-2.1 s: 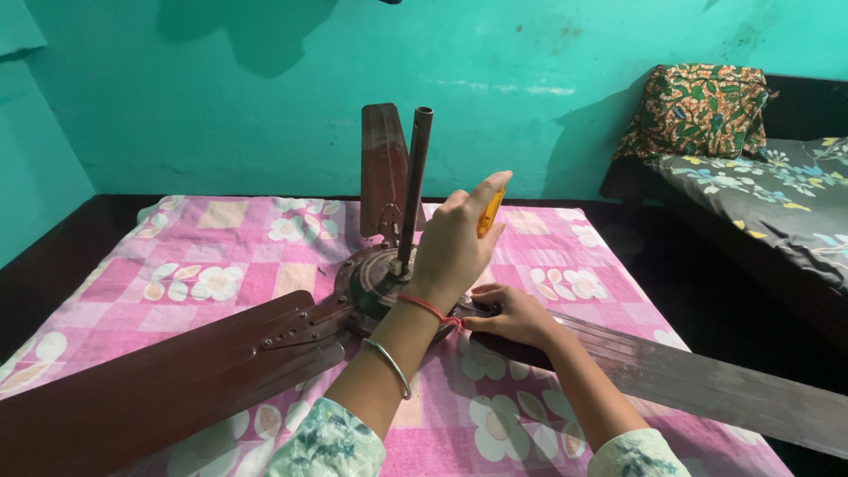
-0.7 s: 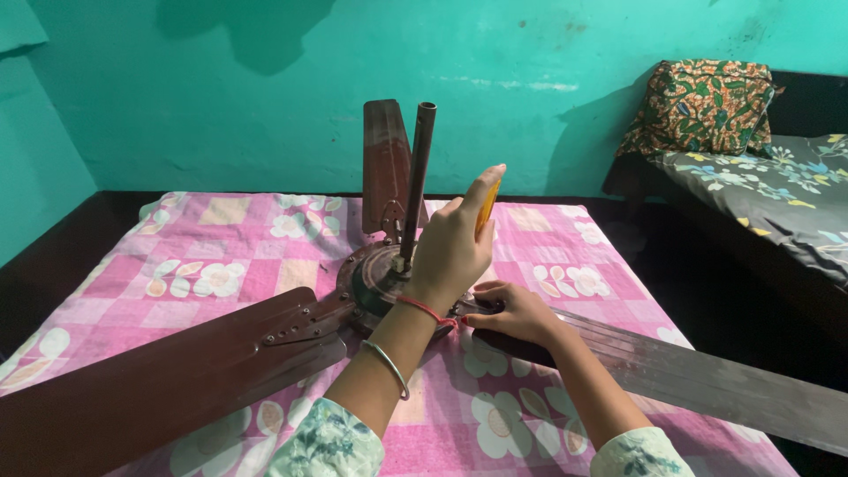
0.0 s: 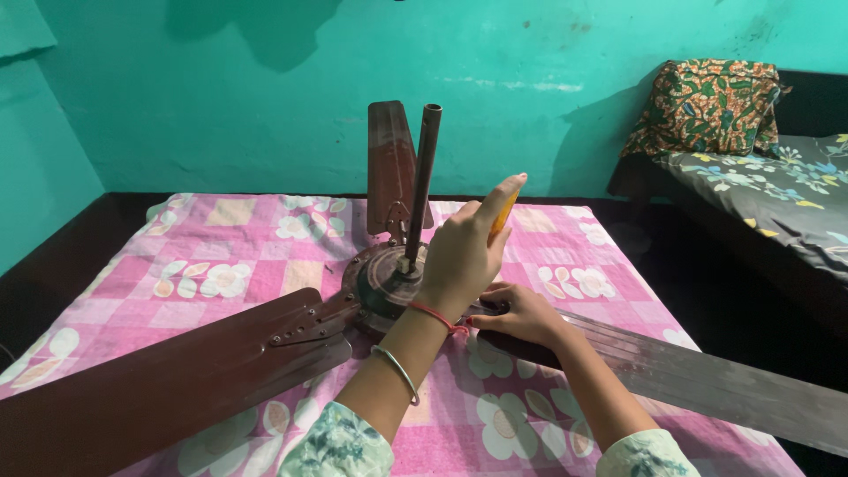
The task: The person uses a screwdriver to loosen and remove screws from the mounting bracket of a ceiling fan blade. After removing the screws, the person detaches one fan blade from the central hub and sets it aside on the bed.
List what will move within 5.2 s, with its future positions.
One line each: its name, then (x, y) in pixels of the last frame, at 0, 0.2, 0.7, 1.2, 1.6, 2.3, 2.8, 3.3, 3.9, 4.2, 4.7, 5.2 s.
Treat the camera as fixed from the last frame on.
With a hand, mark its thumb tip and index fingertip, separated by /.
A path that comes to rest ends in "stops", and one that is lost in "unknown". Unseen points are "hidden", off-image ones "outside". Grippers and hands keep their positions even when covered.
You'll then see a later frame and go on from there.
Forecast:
yellow-handled screwdriver: (501, 220) (491, 219) (488, 217) (483, 215) (482, 216) (488, 216) (481, 215) (481, 214) (474, 213) (475, 212) (483, 216) (482, 212)
left hand: (513, 224)/(521, 171) (510, 228)/(507, 173) (506, 227)/(504, 170) (505, 225)/(500, 168) (500, 222)/(497, 168) (503, 228)/(505, 168) (496, 225)/(493, 167) (499, 222)/(491, 167) (498, 219)/(487, 165) (496, 217)/(487, 164) (502, 222)/(497, 166) (501, 220)/(494, 161)

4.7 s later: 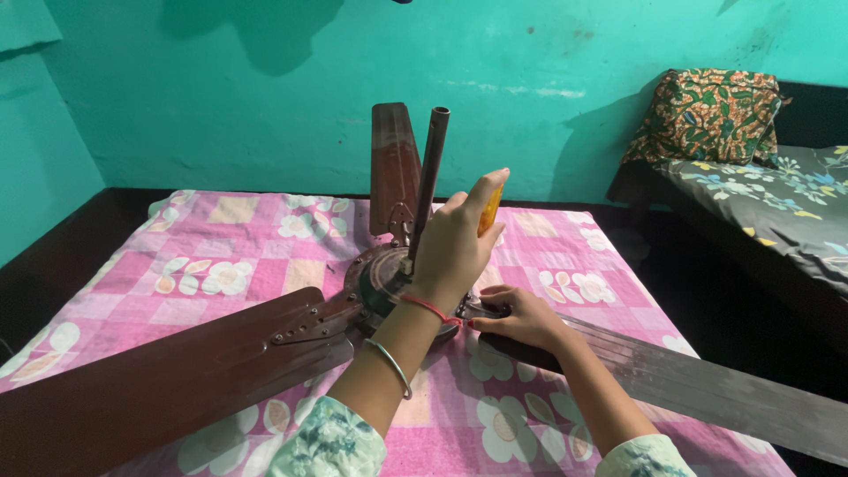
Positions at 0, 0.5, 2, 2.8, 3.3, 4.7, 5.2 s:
right hand: (474, 326)/(480, 304) (465, 317)/(467, 301) (460, 315)/(462, 306) (460, 315)/(461, 311) stops

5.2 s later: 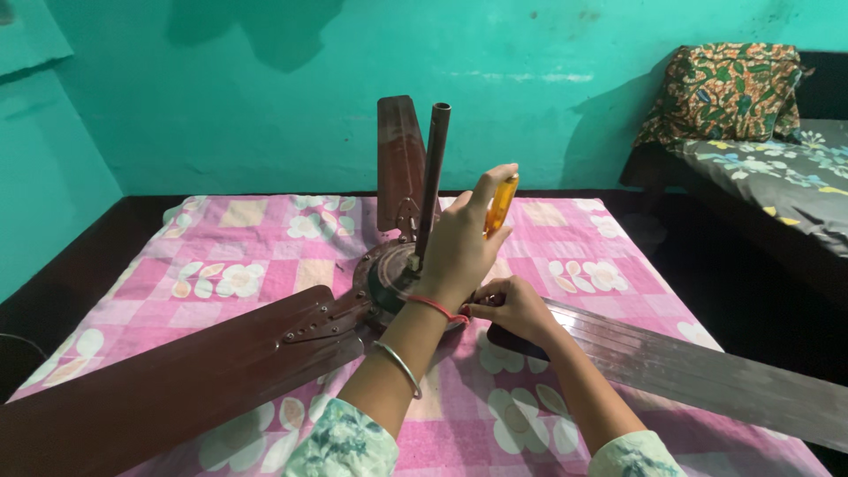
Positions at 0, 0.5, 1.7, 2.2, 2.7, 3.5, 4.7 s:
yellow-handled screwdriver: (498, 212) (496, 211) (505, 214) (504, 214) (514, 216) (503, 209) (482, 218)
left hand: (513, 227)/(509, 165) (507, 223)/(507, 169) (518, 223)/(518, 170) (517, 222)/(516, 169) (522, 227)/(524, 174) (510, 216)/(514, 164) (501, 227)/(488, 169)

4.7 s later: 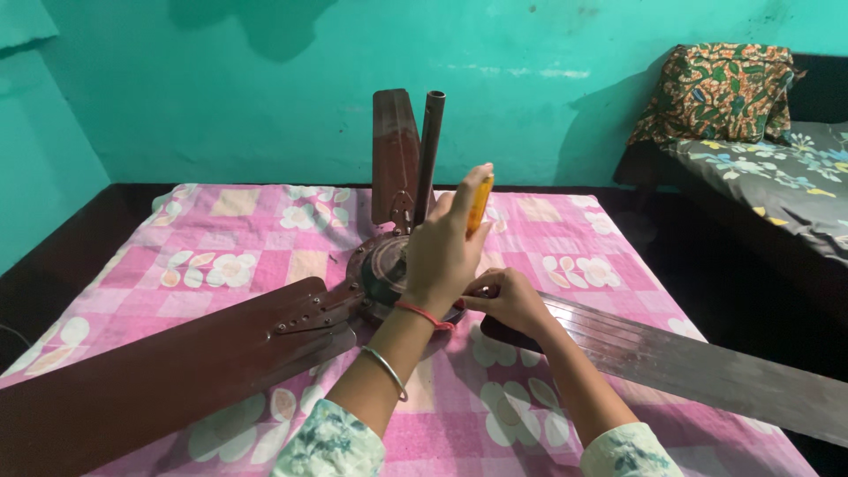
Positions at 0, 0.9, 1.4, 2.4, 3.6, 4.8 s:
yellow-handled screwdriver: (477, 212) (388, 267) (389, 270) (163, 220) (195, 199) (420, 209)
small dark screw: hidden hidden (451, 294) (285, 254) (263, 278) (263, 278)
left hand: (496, 221)/(485, 163) (397, 255)/(346, 225) (389, 250)/(351, 234) (169, 211)/(100, 179) (212, 204)/(179, 159) (427, 214)/(416, 158)
right hand: (462, 304)/(466, 296) (462, 303)/(461, 291) (453, 294)/(445, 279) (290, 251)/(283, 247) (297, 256)/(290, 247) (447, 293)/(452, 260)

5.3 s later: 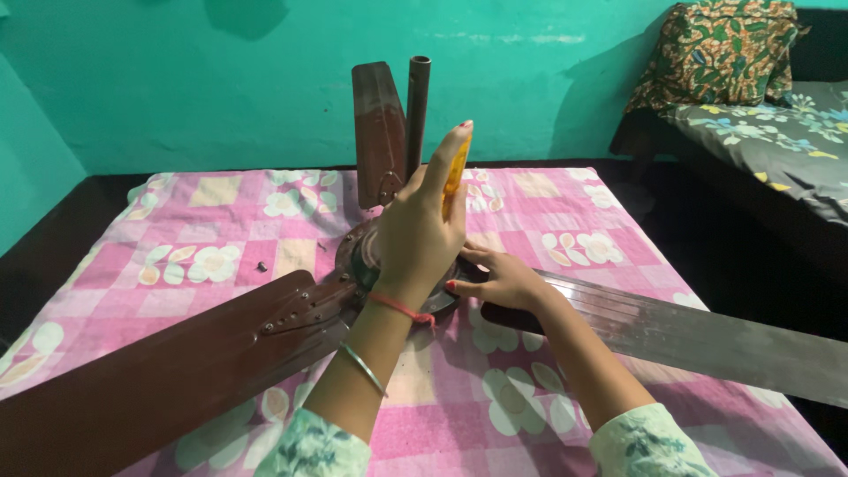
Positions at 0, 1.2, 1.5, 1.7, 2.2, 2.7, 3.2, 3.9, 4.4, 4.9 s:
yellow-handled screwdriver: (452, 179) (475, 180) (473, 181) (482, 181) (481, 178) (488, 181) (491, 166) (468, 182) (517, 170) (485, 175)
left hand: (464, 184)/(462, 125) (493, 187)/(479, 125) (492, 189)/(479, 129) (499, 191)/(494, 132) (497, 188)/(492, 129) (503, 193)/(500, 130) (497, 182)/(501, 118) (490, 180)/(476, 119) (520, 183)/(535, 125) (501, 178)/(495, 115)
right hand: (454, 290)/(457, 249) (456, 290)/(456, 251) (459, 296)/(478, 253) (461, 303)/(476, 261) (463, 303)/(475, 250) (464, 304)/(472, 255) (462, 305)/(471, 250) (463, 305)/(471, 247) (465, 304)/(467, 266) (463, 303)/(469, 247)

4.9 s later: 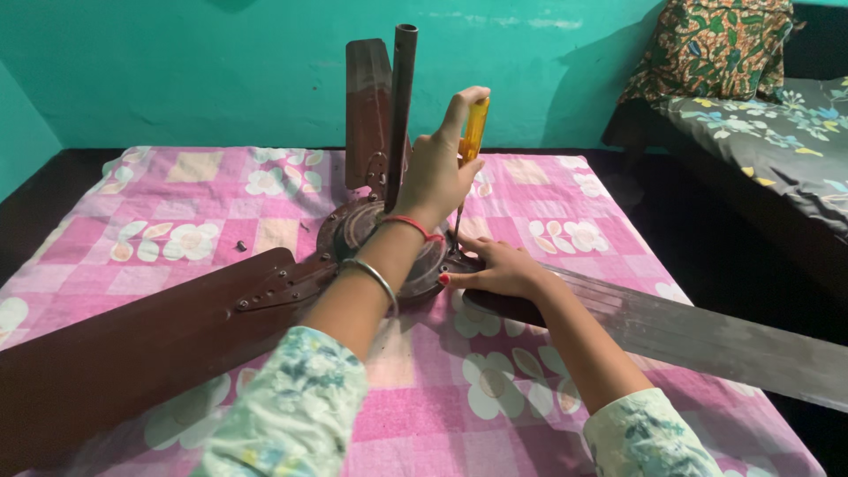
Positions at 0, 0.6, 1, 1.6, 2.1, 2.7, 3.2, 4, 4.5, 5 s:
yellow-handled screwdriver: (469, 154) (452, 159) (452, 155) (451, 154) (453, 150) (479, 162) (493, 152) (466, 157) stops
left hand: (485, 158)/(480, 91) (459, 165)/(457, 97) (464, 154)/(451, 94) (467, 156)/(455, 91) (475, 154)/(462, 85) (491, 166)/(501, 99) (503, 166)/(513, 99) (480, 168)/(481, 95) (475, 159)/(472, 85) (479, 167)/(470, 89)

